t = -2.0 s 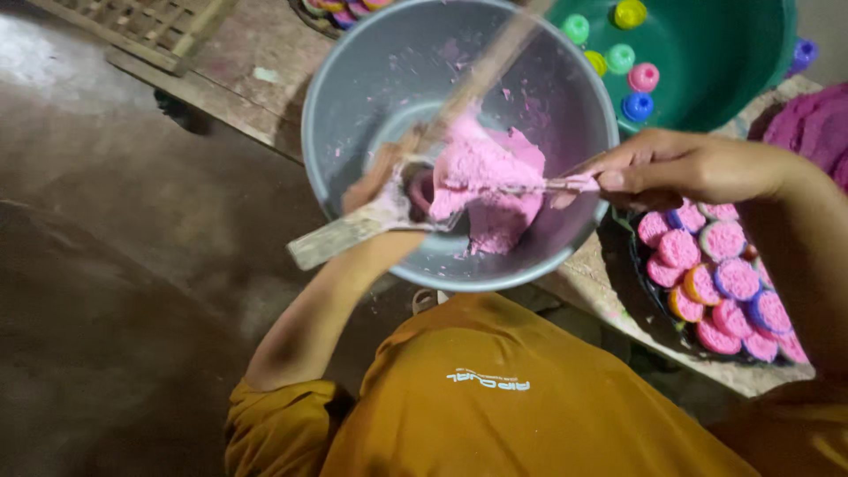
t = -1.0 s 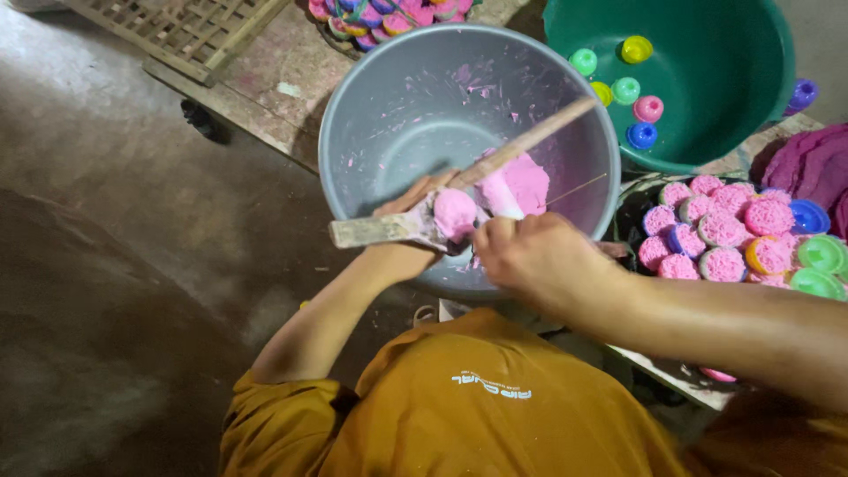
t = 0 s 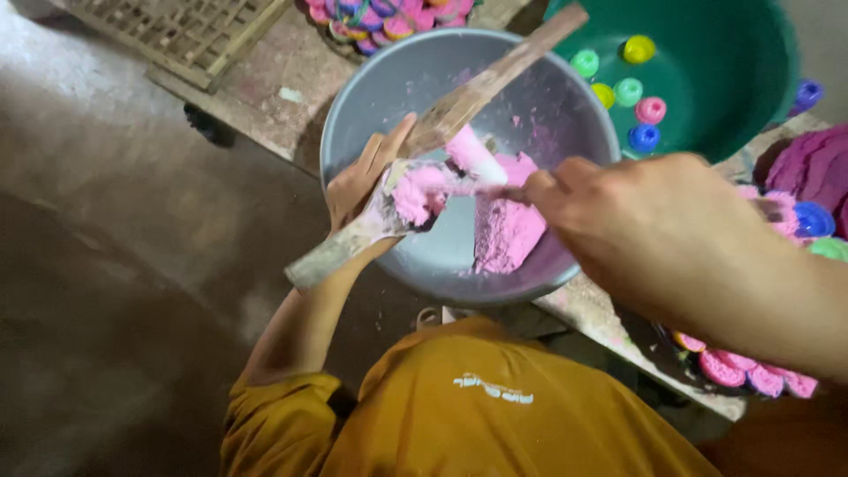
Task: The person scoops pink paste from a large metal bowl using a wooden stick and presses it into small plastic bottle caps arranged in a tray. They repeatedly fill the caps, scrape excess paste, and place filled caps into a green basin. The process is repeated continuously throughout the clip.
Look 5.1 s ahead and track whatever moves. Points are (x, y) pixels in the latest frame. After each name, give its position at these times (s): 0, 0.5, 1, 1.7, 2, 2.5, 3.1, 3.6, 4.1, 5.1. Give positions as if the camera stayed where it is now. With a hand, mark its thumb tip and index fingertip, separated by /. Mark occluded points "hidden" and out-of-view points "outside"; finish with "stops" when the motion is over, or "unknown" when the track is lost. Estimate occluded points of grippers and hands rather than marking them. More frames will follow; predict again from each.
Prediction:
wooden press handle with brass cylinder: (400, 205) (361, 173) (393, 162) (444, 156) (628, 312) (748, 433) outside outside outside (810, 374)
wooden press handle with white plunger: (453, 119) (382, 96) (417, 72) (489, 77) outside outside outside outside outside outside
wooden scooping stick: (523, 193) (504, 178) (492, 192) (523, 224) stops
left hand: (438, 189)/(406, 113) (409, 166)/(383, 123) (427, 150)/(372, 69) (446, 206)/(474, 174) (654, 370)/(676, 335) (764, 457)/(768, 414) (675, 297)/(664, 250) (622, 299)/(602, 255) (657, 223)/(683, 190) outside
right hand: (574, 227)/(563, 200) (565, 221)/(547, 195) (517, 222)/(504, 191) (574, 208)/(606, 130) outside outside outside outside outside outside

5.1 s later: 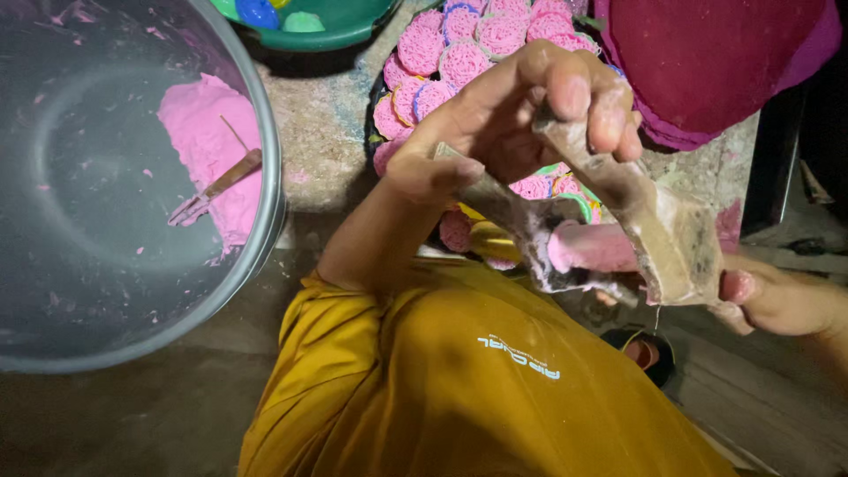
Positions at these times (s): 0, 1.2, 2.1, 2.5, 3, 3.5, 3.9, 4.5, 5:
wooden press handle with brass cylinder: (537, 238) (489, 188) (507, 183) (531, 169) (585, 138) (679, 153) (689, 156) (564, 143) (554, 118)
wooden press handle with white plunger: (669, 245) (566, 187) (582, 185) (607, 179) (665, 172) (764, 198) (770, 205) (624, 120) (610, 107)
small green plastic mold: (552, 141) (552, 141) (552, 141) (552, 141) (552, 141) (536, 151) (534, 147) stops
left hand: (478, 181)/(578, 98) (410, 54)/(458, 50) (441, 28)/(490, 37) (484, 62)/(541, 66) (459, 201)/(468, 166) (521, 140)/(524, 134) (522, 146)/(524, 141) outside/(508, 3) outside
right hand: (741, 281)/(686, 287) (621, 238)/(570, 257) (628, 229)/(583, 248) (647, 241)/(590, 217) (681, 240)/(621, 206) (753, 275)/(706, 226) (761, 277)/(696, 239) (668, 154)/(642, 207) (642, 143)/(624, 178)

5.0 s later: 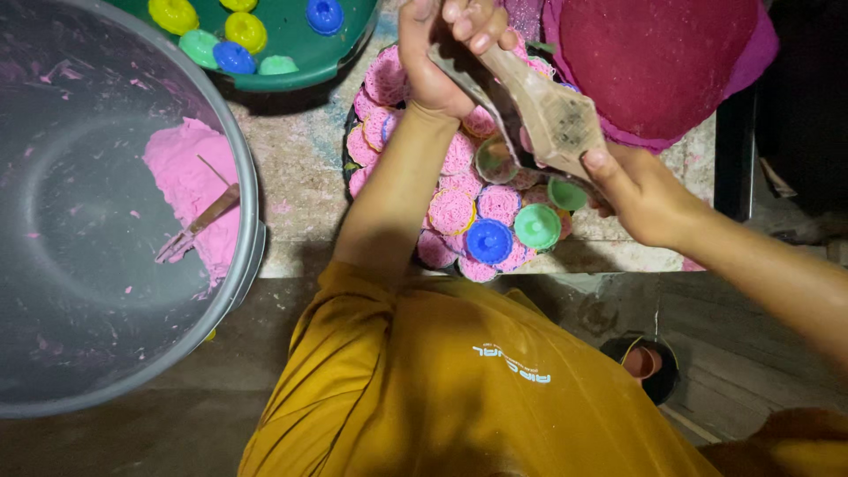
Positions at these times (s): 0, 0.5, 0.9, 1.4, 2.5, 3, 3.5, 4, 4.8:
wooden press handle with brass cylinder: (510, 135) (521, 130) (533, 130) (541, 118) (697, 185) (716, 218) (722, 240) (471, 320) (20, 472)
wooden press handle with white plunger: (559, 122) (569, 110) (574, 108) (583, 97) (732, 214) (743, 250) (753, 261) (527, 361) outside
small green plastic mold: (497, 159) (497, 159) (497, 159) (497, 159) (495, 158) (501, 159) (498, 156) (465, 196) hidden
left hand: outside/(447, 24) outside/(464, 16) outside/(467, 16) unknown
right hand: (593, 152)/(586, 186) (603, 142)/(604, 187) (609, 138)/(612, 190) (617, 134)/(599, 166) (722, 258)/(644, 231) (726, 292)/(655, 255) (723, 308)/(668, 262) (567, 390)/(572, 321) outside/(172, 461)

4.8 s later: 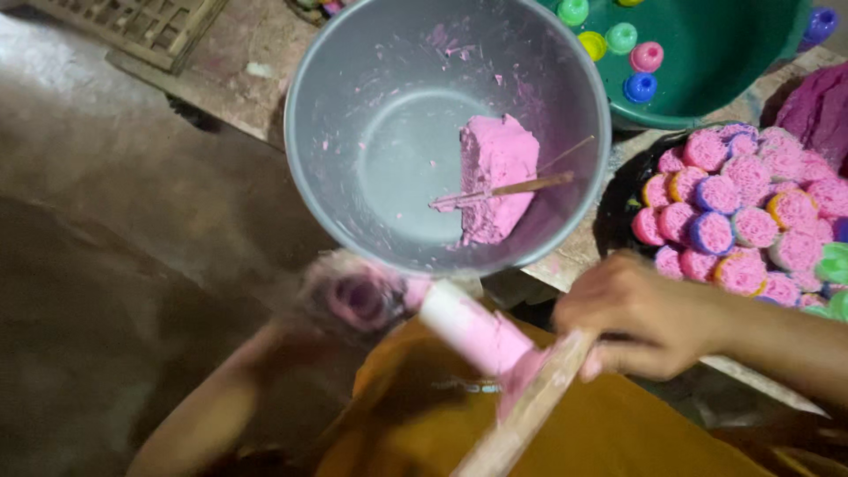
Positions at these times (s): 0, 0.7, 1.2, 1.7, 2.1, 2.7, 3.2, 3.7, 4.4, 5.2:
wooden press handle with brass cylinder: (358, 298) (333, 209) (360, 217) (356, 202) (369, 191) (368, 174) (357, 126) (332, 135) (369, 151) (391, 152)
wooden press handle with white plunger: (523, 384) (357, 127) (367, 131) (360, 114) (414, 105) (408, 101) (357, 36) (341, 41) (416, 91) (439, 87)
wooden scooping stick: (504, 191) (492, 183) (492, 208) (492, 234) (495, 183) (446, 189) (430, 198) (455, 169) (441, 169) (444, 155)
left hand: (407, 326)/(412, 302) (371, 216)/(369, 204) (390, 208)/(381, 186) (390, 198)/(373, 166) (398, 171)/(375, 118) (412, 175)/(400, 141) (370, 124)/(343, 61) (337, 102)/(306, 43) (400, 183)/(397, 140) (420, 167)/(398, 78)
right hand: (574, 362)/(581, 337) (515, 189)/(511, 177) (500, 151)/(504, 151) (519, 243)/(522, 244) (561, 192)/(536, 194) (511, 235)/(485, 203) (468, 221)/(446, 185) (477, 195)/(467, 174) (526, 186)/(513, 170) (478, 184)/(469, 160)

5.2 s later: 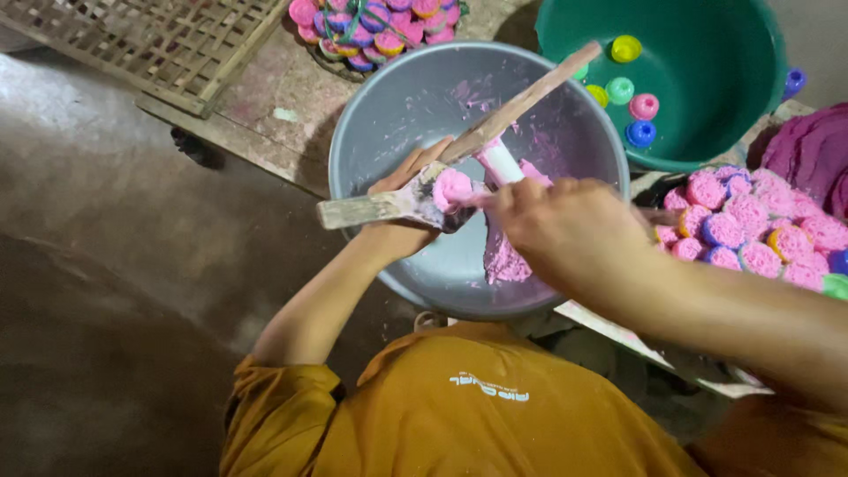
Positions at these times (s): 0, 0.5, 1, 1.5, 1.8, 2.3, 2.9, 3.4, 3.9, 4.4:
wooden press handle with brass cylinder: (437, 196) (415, 174) (414, 166) (367, 151) (383, 179) (441, 198) (751, 365) outside outside (833, 345)
wooden press handle with white plunger: (484, 139) (430, 92) (422, 71) (398, 71) (439, 100) (499, 116) outside outside outside outside
wooden scooping stick: (497, 200) (469, 146) (476, 175) (514, 175) (530, 147) (533, 228) stops
left hand: (464, 209)/(446, 131) (432, 165)/(408, 115) (437, 163)/(398, 112) (400, 175)/(397, 157) (405, 214)/(417, 187) (455, 236)/(484, 214) (773, 393)/(767, 357) outside outside (783, 242)/(808, 225)
right hand: (533, 226)/(524, 205) (509, 192)/(495, 154) (498, 208)/(487, 177) (527, 207)/(516, 179) (563, 181)/(552, 150) (582, 202)/(589, 124) outside outside outside outside

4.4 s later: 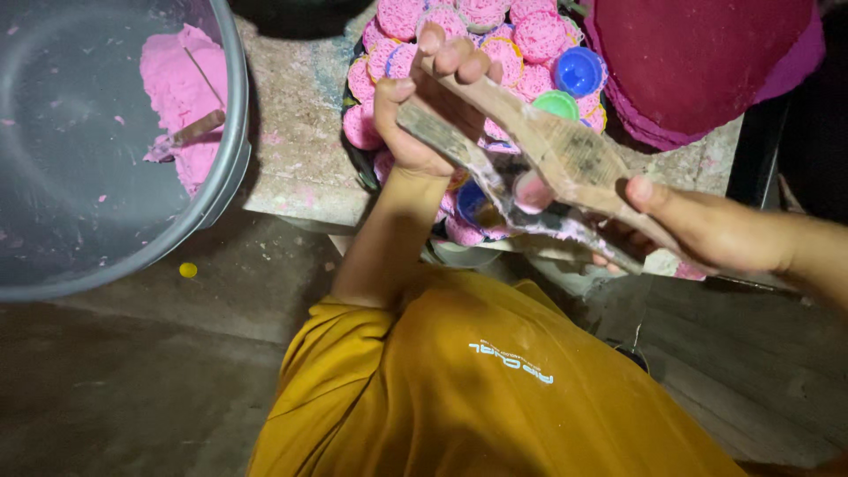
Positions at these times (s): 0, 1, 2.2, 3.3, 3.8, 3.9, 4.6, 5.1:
wooden press handle with brass cylinder: (504, 199) (497, 182) (550, 140) (549, 167) (554, 160) (552, 165) (570, 160) (578, 146)
wooden press handle with white plunger: (572, 159) (555, 158) (618, 145) (605, 162) (605, 155) (595, 152) (616, 151) (619, 146)
left hand: (404, 86)/(427, 51) (409, 39)/(442, 33) (460, 180)/(477, 128) (486, 41)/(504, 65) (497, 38)/(508, 59) (488, 32)/(500, 57) (509, 26)/(520, 56) (528, 113)/(544, 121)
right hand: (631, 185)/(605, 223) (604, 199)/(570, 234) (651, 201)/(593, 210) (640, 191)/(646, 244) (647, 185)/(652, 235) (634, 185)/(638, 231) (655, 178)/(648, 210) (666, 178)/(655, 217)

